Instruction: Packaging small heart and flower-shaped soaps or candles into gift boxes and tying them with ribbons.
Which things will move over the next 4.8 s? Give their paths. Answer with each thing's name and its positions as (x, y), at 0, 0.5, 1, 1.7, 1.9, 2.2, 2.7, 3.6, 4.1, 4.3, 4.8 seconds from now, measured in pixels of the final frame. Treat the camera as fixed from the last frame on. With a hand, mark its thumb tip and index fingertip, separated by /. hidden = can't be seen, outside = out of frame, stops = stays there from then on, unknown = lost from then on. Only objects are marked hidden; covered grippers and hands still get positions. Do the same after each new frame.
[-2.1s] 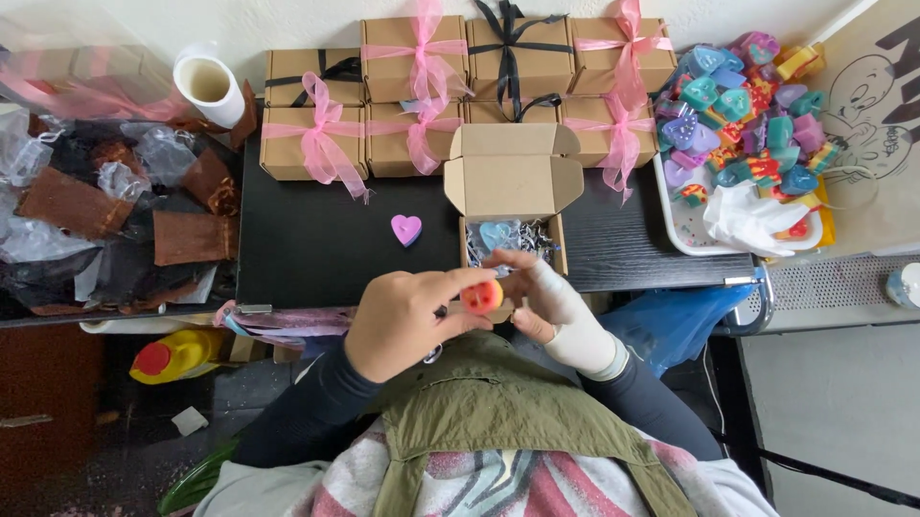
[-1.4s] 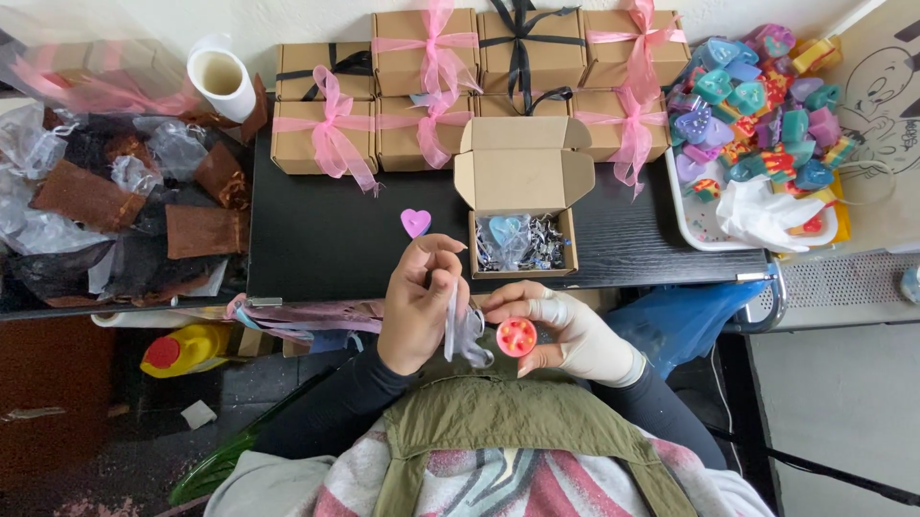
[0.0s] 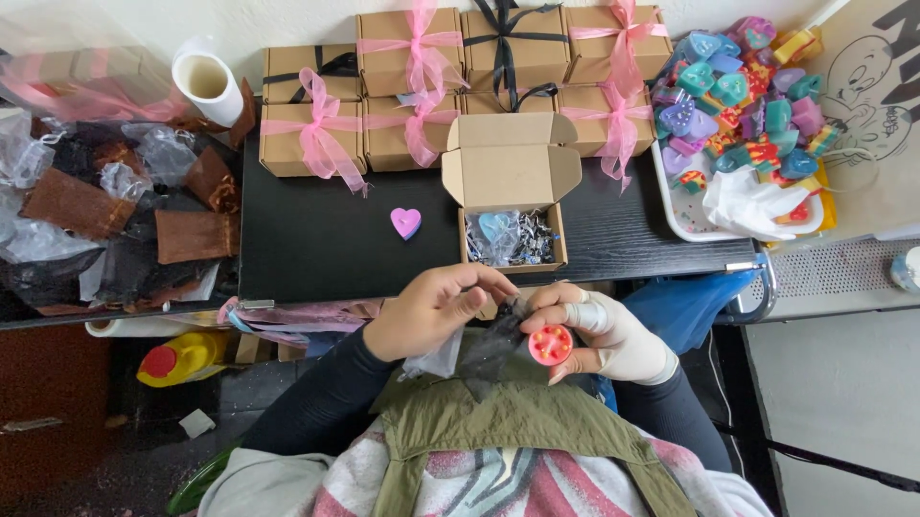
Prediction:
round red-orange candle: (551, 345) (555, 344) (554, 355) (526, 325) (516, 325) (496, 310) (474, 339) (504, 276) (531, 281) (540, 252) (512, 261)
black organza pouch: (493, 345) (495, 339) (502, 334) (495, 323) (493, 325) (492, 312) (487, 330) (504, 280) (540, 272) (538, 247) (523, 254)
white organza pouch: (434, 358) (436, 355) (428, 389) (450, 377) (451, 377) (458, 373) (436, 359) (471, 333) (488, 331) (471, 318) hidden
left hand: (483, 295)/(506, 288) (473, 286)/(489, 311) (505, 390)/(535, 351) (505, 351)/(506, 310) (510, 354)/(514, 310) (514, 348)/(512, 304) (480, 294)/(502, 302) (470, 244)/(502, 262) (507, 283)/(520, 279) (502, 271)/(495, 246) (489, 281)/(474, 277)
right hand: (554, 386)/(530, 328) (560, 389)/(529, 330) (549, 391)/(528, 339) (525, 366)/(524, 304) (519, 369)/(518, 295) (509, 368)/(515, 314) (515, 339)/(518, 325) (544, 296)/(540, 282) (538, 284)/(532, 246) (543, 251)/(545, 229) (510, 260)/(534, 242)

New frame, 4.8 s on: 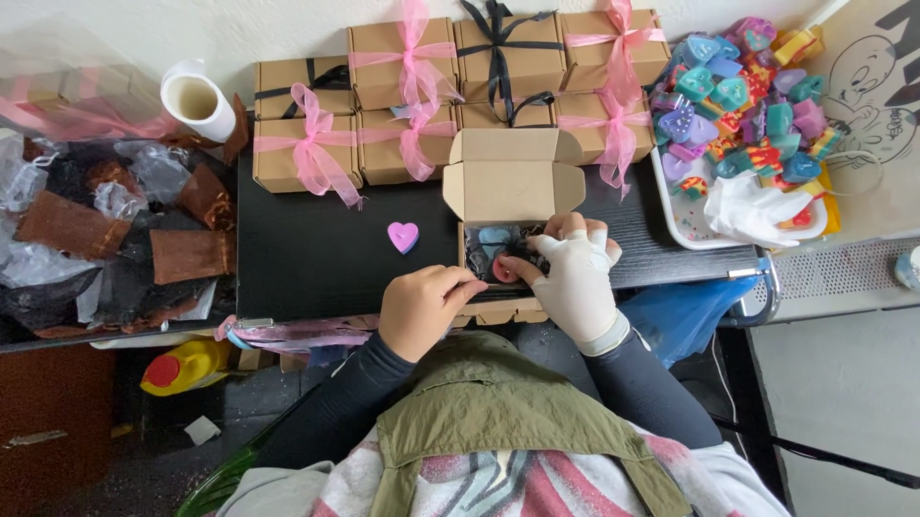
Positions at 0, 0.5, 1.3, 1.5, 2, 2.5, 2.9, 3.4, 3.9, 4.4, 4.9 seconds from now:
purple heart candle: (402, 236) (402, 236) (402, 236) (402, 236) (398, 232) (395, 233) (401, 239) (518, 302) (493, 349) (539, 315) (508, 299)
black organza pouch: (515, 261) (505, 259) (503, 252) (502, 253) (492, 253) (491, 257) (512, 259) stops
white organza pouch: hidden hidden hidden hidden (385, 308) (382, 303) (410, 319) (460, 346) (470, 281) (453, 261) (457, 264)
left hand: (484, 287)/(470, 284) (473, 260)/(471, 253) (479, 255)/(488, 235) (482, 255)/(487, 236) (416, 241)/(409, 219) (414, 250)/(394, 218) (421, 260)/(398, 227) (504, 329)/(497, 257) (464, 272)/(416, 207) (461, 271)/(460, 237) (462, 261)/(469, 246)
right hand: (505, 266)/(529, 247) (513, 257)/(539, 246) (504, 262)/(532, 237) (503, 272)/(534, 236) (487, 271)/(499, 249) (497, 261)/(512, 234) (572, 262)/(580, 268) (517, 329)/(500, 275) (499, 382)/(479, 328) (533, 349)/(534, 295) (486, 331)/(533, 282)

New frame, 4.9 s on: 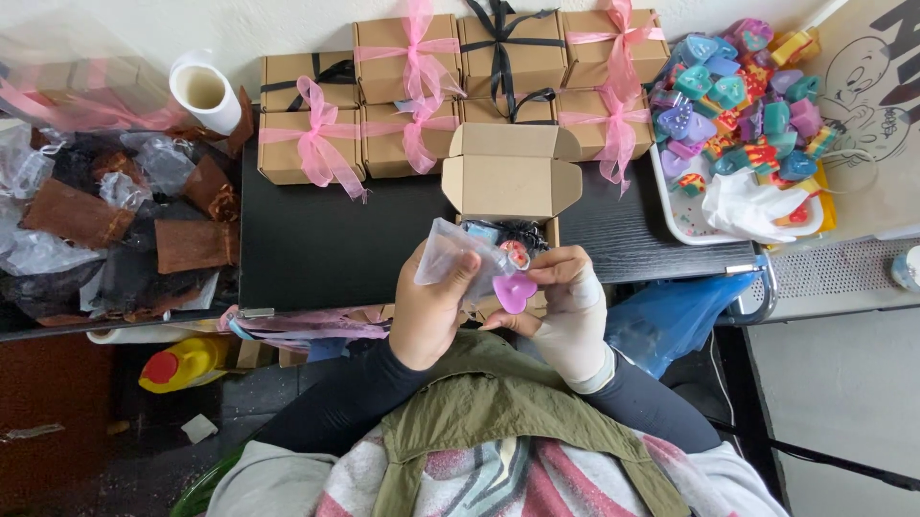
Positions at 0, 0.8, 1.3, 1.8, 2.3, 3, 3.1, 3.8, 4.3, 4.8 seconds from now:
purple heart candle: (513, 292) (482, 268) (489, 341) (467, 333) (482, 325) (537, 290) (535, 285) (541, 242) (526, 252) (518, 243)
white organza pouch: (461, 258) (473, 264) (495, 336) (479, 318) (485, 315) (527, 278) (526, 277) (532, 237) (517, 248) (510, 241)
left hand: (466, 255)/(473, 242) (463, 260)/(490, 229) (487, 294)/(512, 300) (473, 270)/(493, 275) (442, 242)/(459, 247) (525, 298)/(536, 274) (522, 295)/(532, 275) (500, 281)/(494, 275) (514, 295)/(504, 271) (510, 280)/(501, 267)
right hand: (489, 327)/(536, 278) (496, 298)/(507, 281) (517, 345)/(523, 327) (509, 325)/(515, 296) (545, 331)/(565, 321) (560, 274)/(583, 240) (534, 304)/(551, 247) (536, 246)/(547, 217) (521, 251)/(537, 228) (513, 243)/(539, 217)

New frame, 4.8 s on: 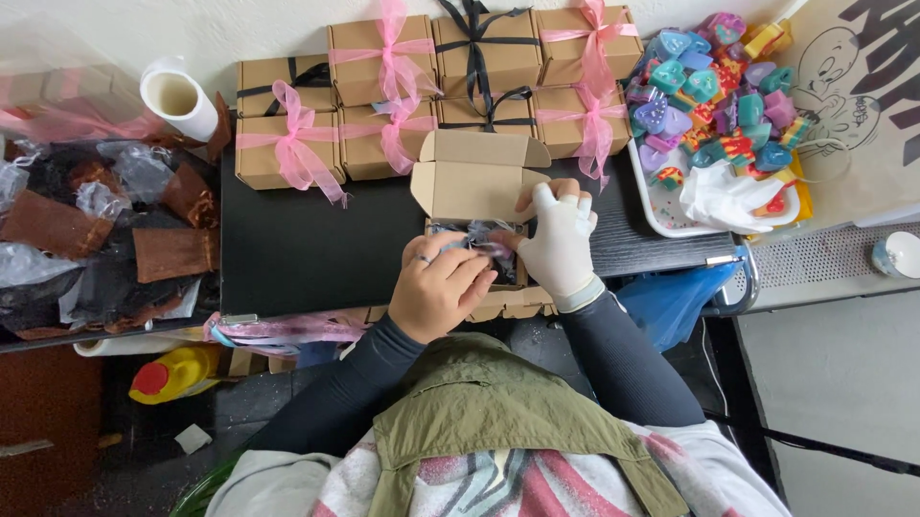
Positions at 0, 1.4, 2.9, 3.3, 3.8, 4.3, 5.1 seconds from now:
cardboard gift box: (476, 241) (477, 239) (502, 274) (498, 286) (474, 250) (472, 213) (475, 211)
left hand: (494, 278)/(484, 266) (472, 285)/(399, 190) (489, 308)/(465, 253) (471, 299)/(438, 225) (444, 286)/(443, 284) (267, 323)/(252, 330) (224, 342)/(214, 346)
right hand: (495, 240)/(520, 213) (548, 203)/(538, 171) (555, 304)/(548, 248) (528, 308)/(580, 199) (508, 284)/(490, 278) (472, 282)/(472, 257) (471, 279)/(471, 255)

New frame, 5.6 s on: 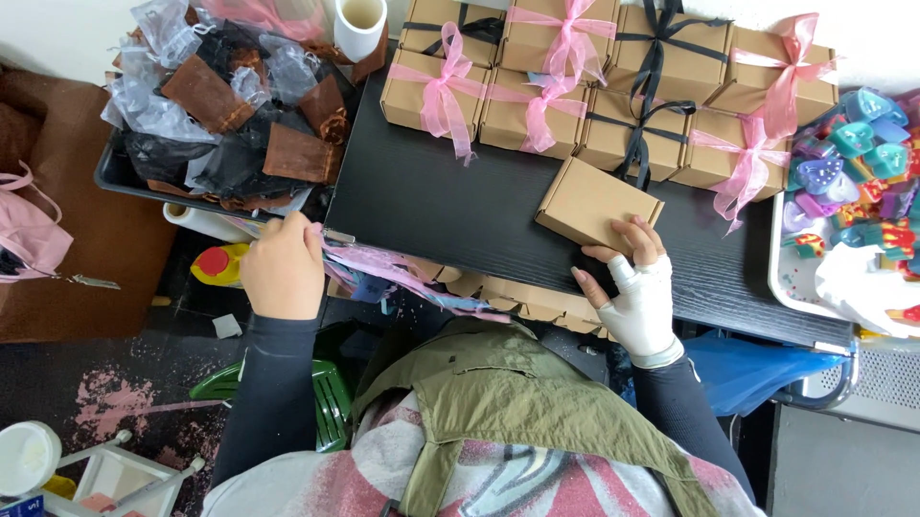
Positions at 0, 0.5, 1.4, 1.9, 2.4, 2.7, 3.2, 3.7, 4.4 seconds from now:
cardboard gift box: (599, 208) (599, 208) (599, 208) (599, 208) (599, 208) (612, 214) (574, 237) (540, 262) (541, 257)
long pink ribbon: (367, 260) (368, 266) (674, 381) (585, 307) (588, 317) (600, 356) (625, 294) (609, 294) (616, 281)
left hand: (314, 223)/(305, 237) (299, 256)/(289, 258) (555, 289)/(547, 260) (464, 274)/(473, 267) (512, 312)/(538, 322) (537, 305)/(539, 303) (554, 242)/(560, 242) (511, 238)/(543, 244) (527, 241)/(520, 214)
right hand: (576, 275)/(589, 253) (581, 277)/(593, 256) (687, 320)/(643, 317) (753, 357)/(745, 352) (655, 267)/(688, 222) (619, 272)/(661, 206) (560, 322)/(652, 251) (630, 294)/(612, 305) (687, 293)/(703, 301)

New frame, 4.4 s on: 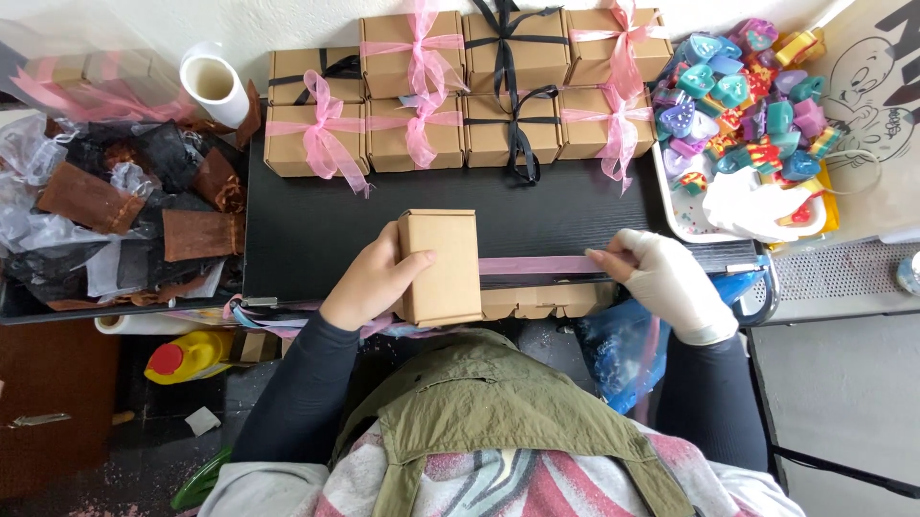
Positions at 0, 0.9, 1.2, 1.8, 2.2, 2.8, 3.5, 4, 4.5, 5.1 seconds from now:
cardboard gift box: (440, 267) (467, 238) (472, 249) stops
long pink ribbon: (535, 264) (550, 318) (545, 250) (567, 246) (584, 243) (517, 236) (517, 236) (517, 236) (548, 237) (589, 262)
left hand: (431, 255)/(425, 229) (569, 356)/(574, 206) (549, 285)/(525, 187) (488, 334)/(528, 256) (490, 325)/(515, 255) (466, 270)/(451, 214) (241, 199)/(228, 186) (351, 208)/(322, 172) (526, 304)/(527, 203) (517, 310)/(527, 227)
right hand: (592, 258)/(610, 261) (496, 298)/(498, 241) (561, 219)/(539, 224) (630, 190)/(619, 198) (680, 190)/(700, 165) (478, 288)/(478, 246) (482, 280)/(477, 248) (480, 276)/(479, 239) (577, 237)/(566, 228) (720, 255)/(731, 184)

